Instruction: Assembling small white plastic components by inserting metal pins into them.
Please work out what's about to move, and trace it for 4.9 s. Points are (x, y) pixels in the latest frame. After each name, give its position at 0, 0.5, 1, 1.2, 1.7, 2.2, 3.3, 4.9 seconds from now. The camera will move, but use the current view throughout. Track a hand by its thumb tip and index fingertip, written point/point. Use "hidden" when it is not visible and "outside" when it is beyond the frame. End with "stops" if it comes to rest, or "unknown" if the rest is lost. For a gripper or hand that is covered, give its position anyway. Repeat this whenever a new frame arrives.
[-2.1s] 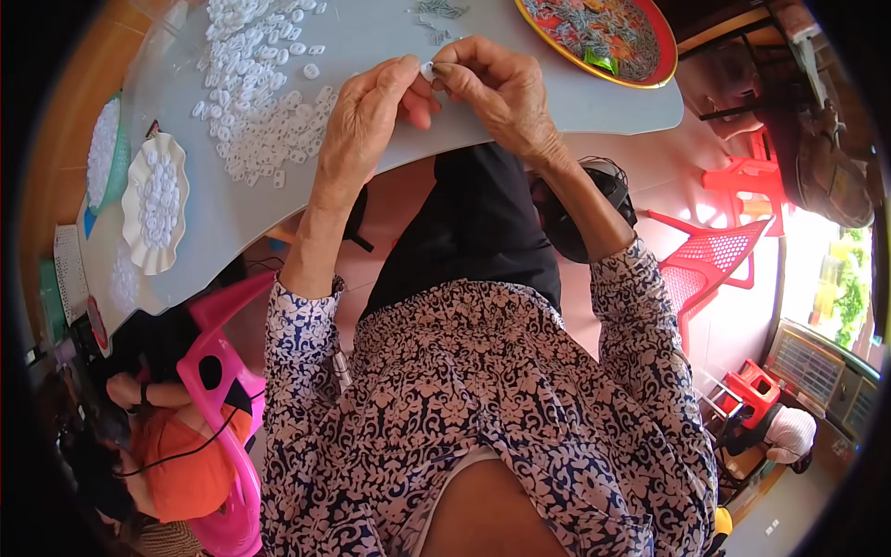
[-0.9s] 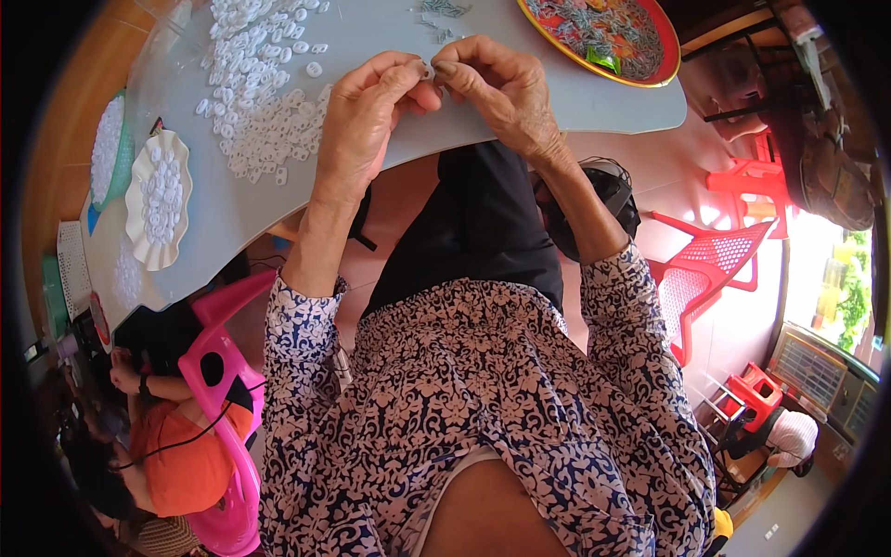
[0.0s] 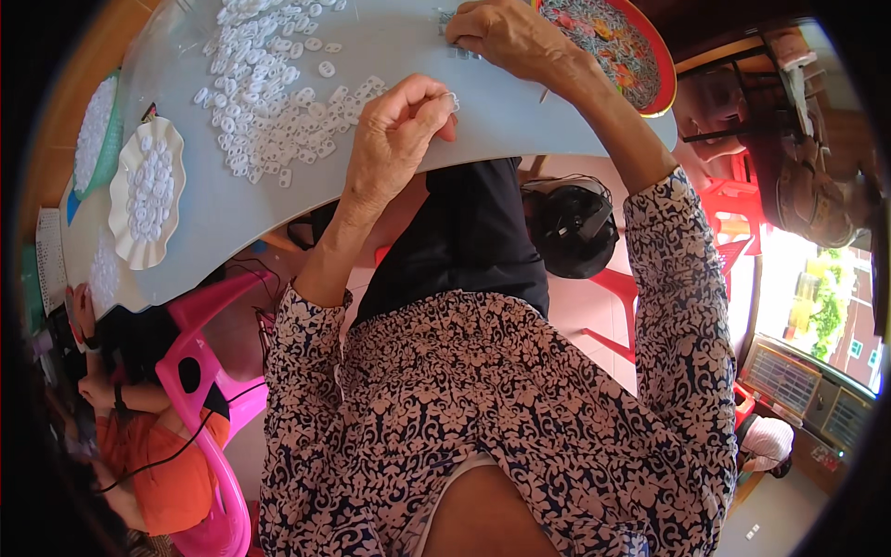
small white oval plastic piece: (452, 102) (445, 96) (452, 89) (459, 86) (461, 83) (461, 83) (465, 88) (472, 85)
small bunch of metal pins: hidden (450, 36) (463, 76) (465, 76) (465, 77) (466, 79) (465, 81) hidden
left hand: (448, 101)/(447, 109) (442, 94)/(443, 104) (445, 86)/(455, 90) (450, 83)/(457, 86) (452, 80)/(458, 83) (455, 83)/(459, 83) (462, 85)/(467, 86) (469, 90)/(472, 97)
right hand: (461, 35)/(466, 36) (461, 41)/(462, 38) (475, 73)/(464, 61) (476, 73)/(469, 58) (476, 72)/(473, 55) (479, 72)/(478, 55) (469, 74)/(465, 84) (476, 83)/(472, 87)

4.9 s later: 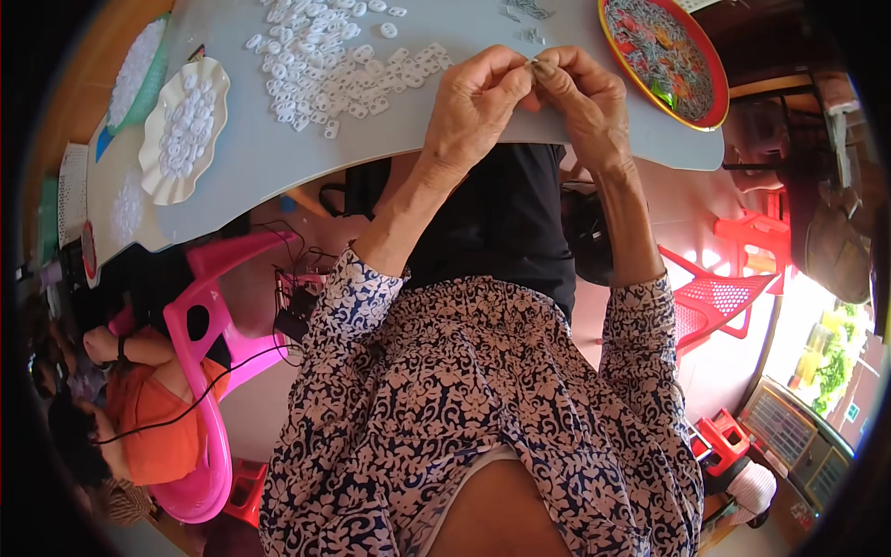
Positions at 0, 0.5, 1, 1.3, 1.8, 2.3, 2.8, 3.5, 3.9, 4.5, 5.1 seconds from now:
small white oval plastic piece: (388, 29) (378, 28) (384, 29) (451, 19) (533, 70) (539, 59) (528, 37) (532, 50) (528, 48) (529, 62) (532, 56)
left hand: (529, 70)/(530, 79) (380, 28)/(377, 19) (381, 37)/(383, 21) (444, 32)/(445, 26) (526, 68)/(528, 70) (528, 59)/(531, 77) (518, 35)/(519, 66) (524, 51)/(506, 65) (517, 42)/(508, 61) (518, 52)/(507, 69) (519, 50)/(512, 59)
right hand: (537, 66)/(531, 70) (537, 65)/(527, 66) (529, 70)/(523, 70) (537, 70)/(528, 67) (559, 60)/(543, 62) (565, 56)/(549, 51) (543, 62)/(534, 52) (543, 64)/(541, 46) (533, 67)/(536, 42) (517, 77)/(528, 53) (520, 70)/(531, 52)

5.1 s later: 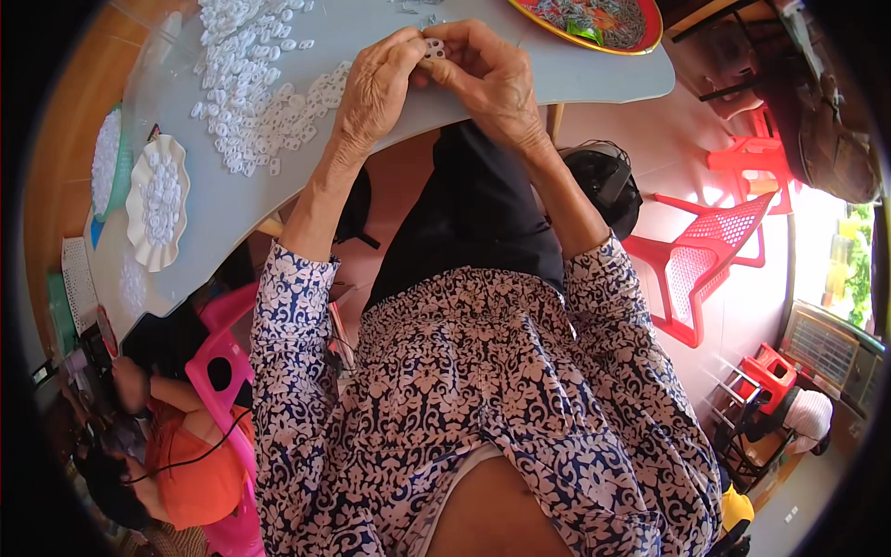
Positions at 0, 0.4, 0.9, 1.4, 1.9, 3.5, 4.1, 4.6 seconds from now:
right hand: (427, 62)/(432, 40) (434, 57)/(427, 32) (440, 56)/(433, 28) (440, 55)/(437, 27) (424, 66)/(428, 40) (450, 38)/(426, 42) (441, 50)/(436, 51) (451, 5)/(456, 6)

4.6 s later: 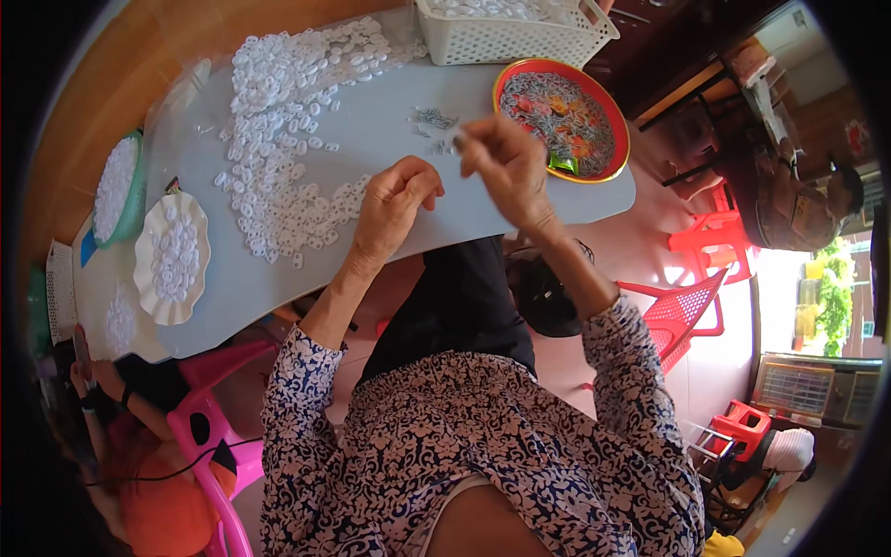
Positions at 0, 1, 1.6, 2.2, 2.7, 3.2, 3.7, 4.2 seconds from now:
small white oval plastic piece: (331, 146) (331, 146) (331, 146) (339, 143) (373, 151) (372, 148) (370, 146) (378, 150)
left hand: (433, 174)/(436, 187) (452, 182)/(448, 197) (462, 190)/(457, 193) (478, 203)/(473, 197) (467, 203)/(463, 198) (363, 140)/(355, 139) (356, 143)/(349, 141) (375, 153)/(367, 151)
right hand: (461, 136)/(463, 135) (434, 128)/(433, 125) (438, 132)/(435, 125) (350, 140)/(343, 135) (383, 137)/(376, 131) (424, 164)/(423, 155) (426, 177)/(422, 166) (428, 174)/(423, 163)

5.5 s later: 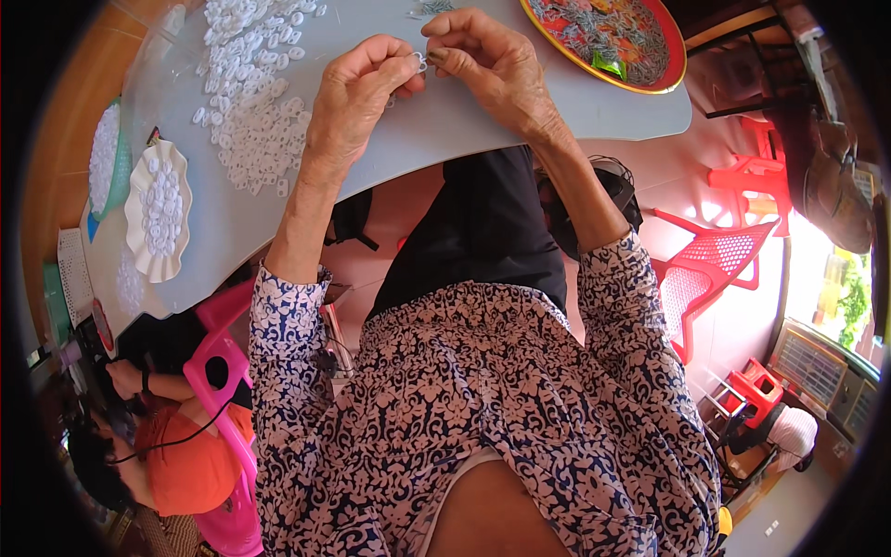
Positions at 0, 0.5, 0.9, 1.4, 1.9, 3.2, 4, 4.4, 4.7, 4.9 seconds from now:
small white oval plastic piece: (419, 63) (428, 63) (433, 59) (433, 57) (434, 61) (437, 56) hidden hidden hidden hidden
left hand: (411, 58)/(417, 65) (418, 60)/(418, 71) (422, 57)/(427, 63) (427, 59)/(432, 58) (423, 62)/(430, 61) (425, 59)/(434, 57) (351, 74)/(355, 64) (308, 79)/(312, 66) (338, 129)/(342, 110) (341, 112)/(342, 96)
right hand: (439, 55)/(431, 35) (441, 54)/(435, 40) (439, 49)/(438, 44) stops

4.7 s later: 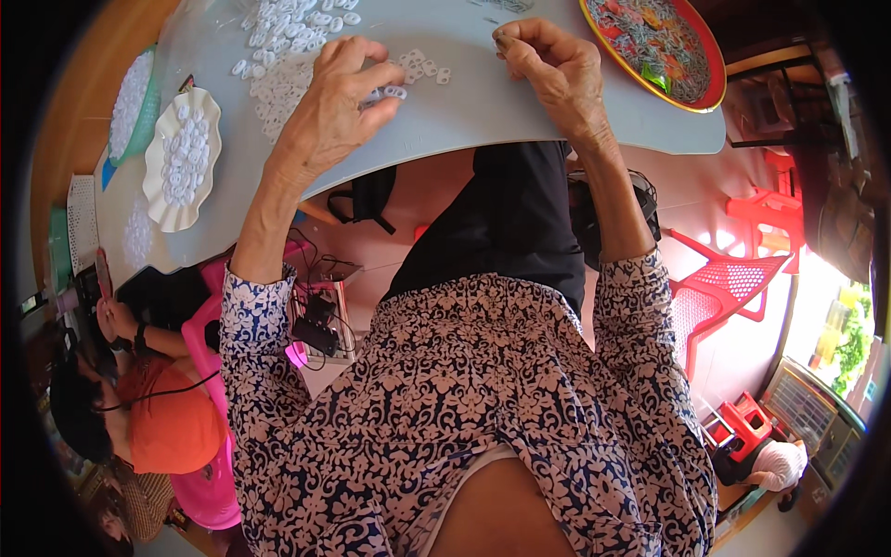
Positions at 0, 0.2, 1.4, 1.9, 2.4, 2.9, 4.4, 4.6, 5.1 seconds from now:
small white oval plastic piece: hidden hidden hidden (499, 28) (495, 36) (491, 41) (496, 50) (498, 51) (499, 40)
small white oval plastic piece: (394, 92) (392, 79) (482, 16) (491, 20) (497, 24) (494, 29) (497, 45) (499, 45) (500, 34)
left hand: (387, 101)/(393, 83) (393, 84)/(396, 69) (472, 14)/(477, 8) (473, 12)/(483, 6) (483, 10)/(488, 15) (487, 16)/(487, 40) (480, 34)/(483, 52) (481, 35)/(482, 53) (485, 24)/(482, 55)
right hand: (501, 45)/(499, 40) (503, 45)/(498, 41) (514, 31)/(499, 28) (503, 36)/(506, 22) (511, 35)/(508, 14) (490, 51)/(494, 22) (480, 59)/(494, 45) (484, 58)/(496, 49) (508, 40)/(494, 31)

